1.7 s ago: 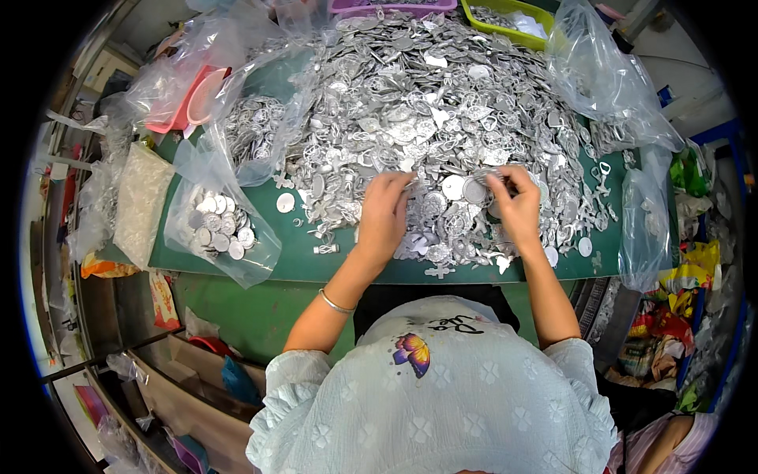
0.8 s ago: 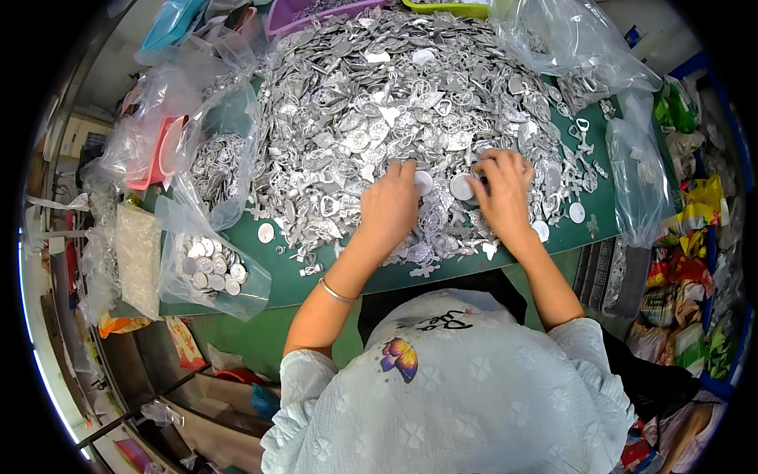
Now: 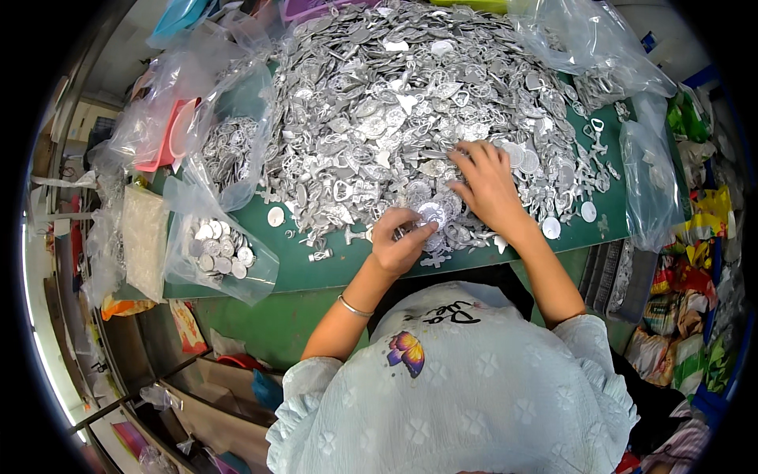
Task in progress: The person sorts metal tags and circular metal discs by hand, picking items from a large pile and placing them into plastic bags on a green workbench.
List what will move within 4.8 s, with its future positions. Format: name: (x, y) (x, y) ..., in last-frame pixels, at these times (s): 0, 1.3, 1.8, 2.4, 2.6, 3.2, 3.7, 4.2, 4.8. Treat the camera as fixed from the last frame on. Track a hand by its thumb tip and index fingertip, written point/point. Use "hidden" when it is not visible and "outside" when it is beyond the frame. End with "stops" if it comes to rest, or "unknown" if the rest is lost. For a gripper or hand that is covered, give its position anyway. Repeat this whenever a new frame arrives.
stack of embossed silver discs: (431, 217) hidden hidden hidden hidden hidden (399, 272) (397, 263) (379, 274)
left hand: (419, 220)/(426, 223) (468, 204)/(465, 193) (424, 208)/(426, 194) (403, 225)/(387, 203) (424, 212)/(411, 190) (376, 233)/(360, 224) (392, 245)/(416, 248) (384, 235)/(412, 231) (371, 248)/(386, 237)
right hand: (458, 183)/(457, 155) (532, 207)/(537, 201) (494, 215)/(505, 205) (433, 210)/(430, 174) (445, 189)/(443, 174) (442, 179)/(448, 165) (410, 207)/(418, 200) (399, 211)/(402, 199) (422, 165)/(425, 146)

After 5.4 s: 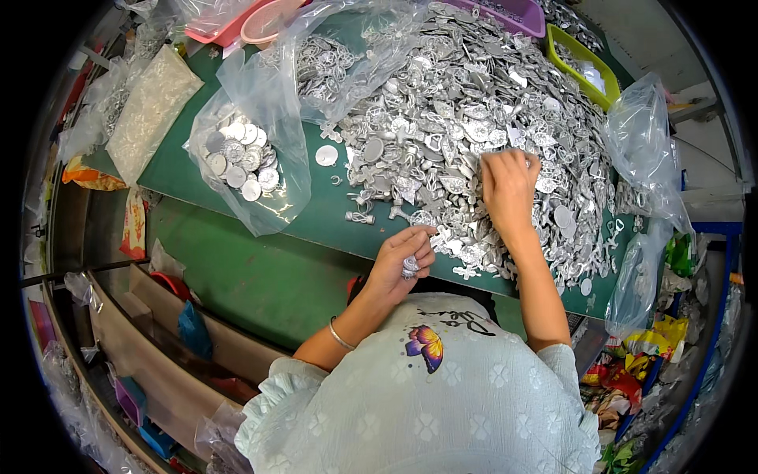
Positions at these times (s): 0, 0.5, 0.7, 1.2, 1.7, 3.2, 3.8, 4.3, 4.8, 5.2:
stack of embossed silver discs: (410, 265) (416, 253) (415, 252) (405, 253) (407, 252) (411, 217) (415, 218) (417, 227) (415, 240) (412, 225)
left hand: (421, 234)/(434, 231) (423, 227)/(433, 215) (422, 226)/(433, 214) (414, 223)/(424, 213) (414, 223)/(422, 215) (407, 200)/(419, 175) (395, 213)/(421, 179) (404, 202)/(428, 186) (413, 210)/(424, 202) (403, 199)/(416, 180)
right hand: (479, 167)/(482, 162) (451, 175)/(461, 155) (446, 159)/(450, 138) (477, 152)/(476, 136) (443, 154)/(450, 149) (454, 161)/(453, 153) (437, 221)/(433, 195) (432, 242)/(419, 202) (426, 130)/(430, 121) (442, 169)/(443, 170)

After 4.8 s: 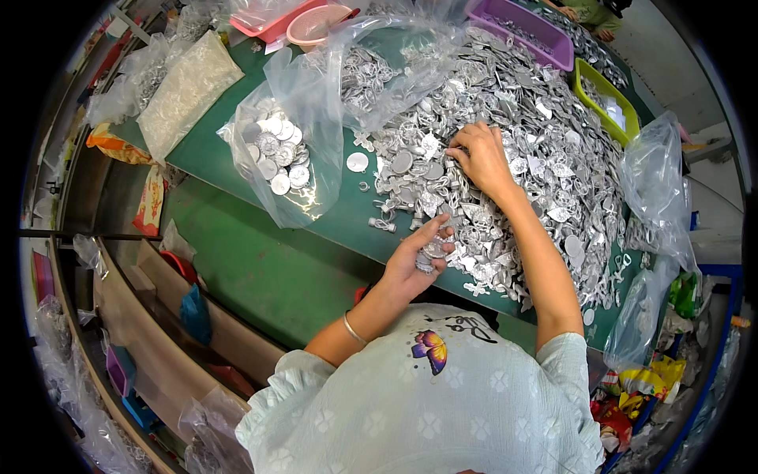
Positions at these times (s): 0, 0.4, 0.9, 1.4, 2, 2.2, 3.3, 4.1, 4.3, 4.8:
stack of embossed silver discs: (431, 252) (430, 238) (423, 241) (431, 235) (433, 234) (437, 244) (417, 264) (273, 147) hidden hidden
plain grey metal disc: hidden hidden (437, 164) (454, 197) (459, 202) (463, 203) hidden hidden hidden hidden
left hand: (432, 224)/(443, 218) (425, 212)/(438, 196) (421, 222)/(431, 207) (431, 229)/(433, 200) (439, 230)/(433, 192) (441, 240)/(442, 198) (421, 232)/(428, 232) (253, 140)/(256, 131) (258, 136)/(244, 117) (346, 192)/(357, 184)
right hand: (452, 150)/(456, 142) (464, 188)/(465, 190) (440, 169)/(452, 164) (464, 197)/(464, 182) (466, 202)/(465, 189) (472, 202)/(471, 191) (406, 164)/(405, 155) (421, 187)/(421, 171) (366, 177)/(368, 162) (374, 166)/(377, 170)

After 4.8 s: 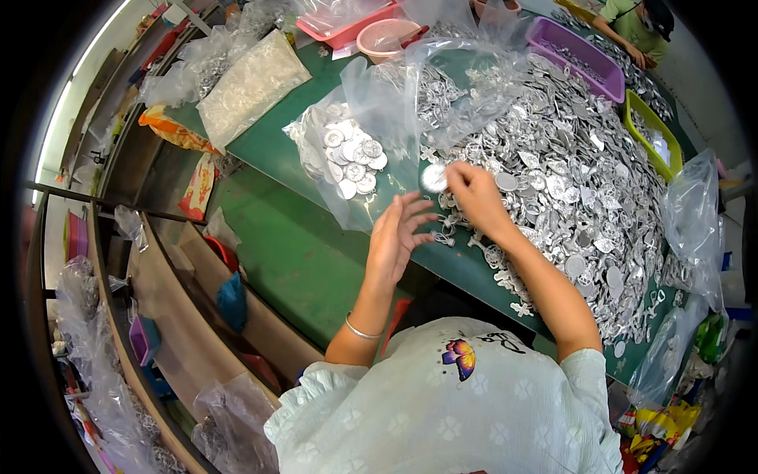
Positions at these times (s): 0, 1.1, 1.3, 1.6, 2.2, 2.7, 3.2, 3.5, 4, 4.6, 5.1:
round silver disc: (435, 178) (545, 179) (554, 171) (556, 175) hidden hidden hidden hidden hidden hidden hidden
small stack of silver discs: hidden hidden hidden (574, 158) (544, 175) (560, 172) (571, 195) (577, 209) (586, 233) (580, 249) hidden
left hand: (411, 201)/(421, 195) (546, 157)/(555, 160) (548, 146)/(561, 150) (543, 144)/(566, 156) (551, 165)/(549, 153) (562, 167)/(565, 155) (571, 201)/(583, 180) (568, 180)/(576, 172) (585, 235)/(593, 218) (585, 243)/(589, 239) (599, 282)/(611, 266)
right hand: (439, 179)/(440, 184) (577, 169)/(580, 166) (582, 136)/(587, 135) (580, 156)/(576, 161) (588, 191)/(593, 193) (613, 169)/(617, 165) (625, 160)/(628, 162) (620, 163)/(623, 165) (642, 259)/(636, 258) (641, 262)/(640, 259) (619, 279)/(625, 275)

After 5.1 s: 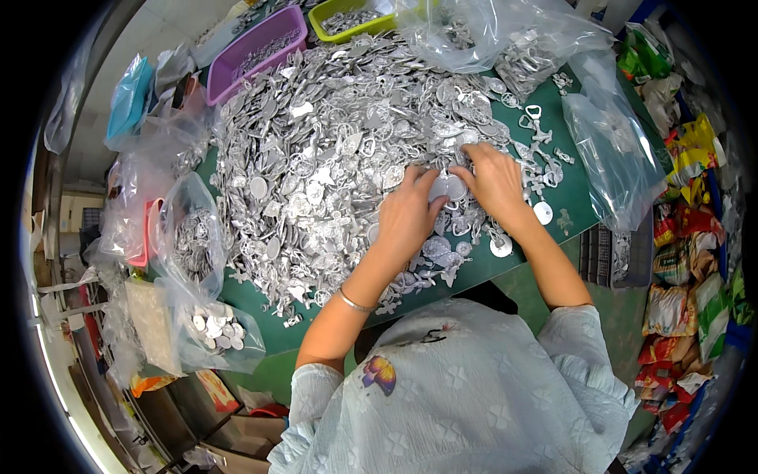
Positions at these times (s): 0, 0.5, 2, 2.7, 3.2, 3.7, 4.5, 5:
small stack of silver discs: hidden hidden (444, 171) (436, 197) (436, 206) (433, 212) (444, 218) (417, 235)
large rimmed metal discs: hidden hidden hidden (511, 154) (500, 191) (485, 176) (458, 183) (458, 183)
left hand: (439, 201)/(434, 174) (443, 188)/(436, 170) (434, 166)/(435, 165) (426, 191)/(425, 191) (426, 202)/(430, 197) (421, 211)/(422, 204) (431, 217)/(431, 212) (448, 257)/(461, 248)
right hand: (464, 166)/(468, 154) (481, 121)/(490, 107) (505, 174)/(512, 167) (519, 150)/(517, 147) (501, 175)/(487, 164) (495, 184)/(483, 151) (484, 177)/(465, 178) (452, 226)/(435, 223)

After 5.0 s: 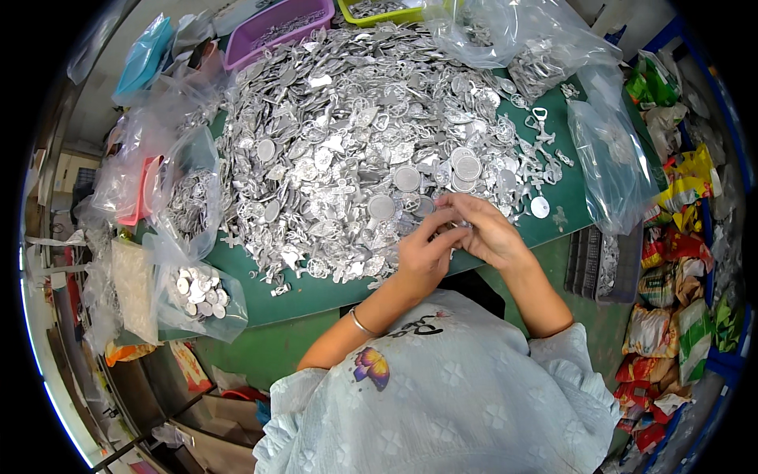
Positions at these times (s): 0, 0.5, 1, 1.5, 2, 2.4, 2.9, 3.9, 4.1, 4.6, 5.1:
small stack of silver discs: (419, 212) (390, 225) (361, 239) (373, 239) (383, 238) (307, 264) (239, 288) hidden hidden hidden hidden
left hand: (448, 235)/(463, 226) (375, 209)/(363, 191) (344, 227)/(366, 194) (372, 256)/(369, 211) (381, 246)/(374, 219) (372, 239)/(394, 232) (228, 287)/(230, 274) (278, 276)/(264, 270) (292, 268)/(285, 261) (294, 273)/(290, 265) (289, 275)/(285, 268)
right hand: (455, 205)/(438, 201) (461, 194)/(447, 190) (430, 210)/(439, 201) (449, 199)/(454, 192) (445, 199)/(444, 194) (378, 267)/(370, 239) (402, 244)/(393, 239) (367, 168)/(360, 154) outside unknown

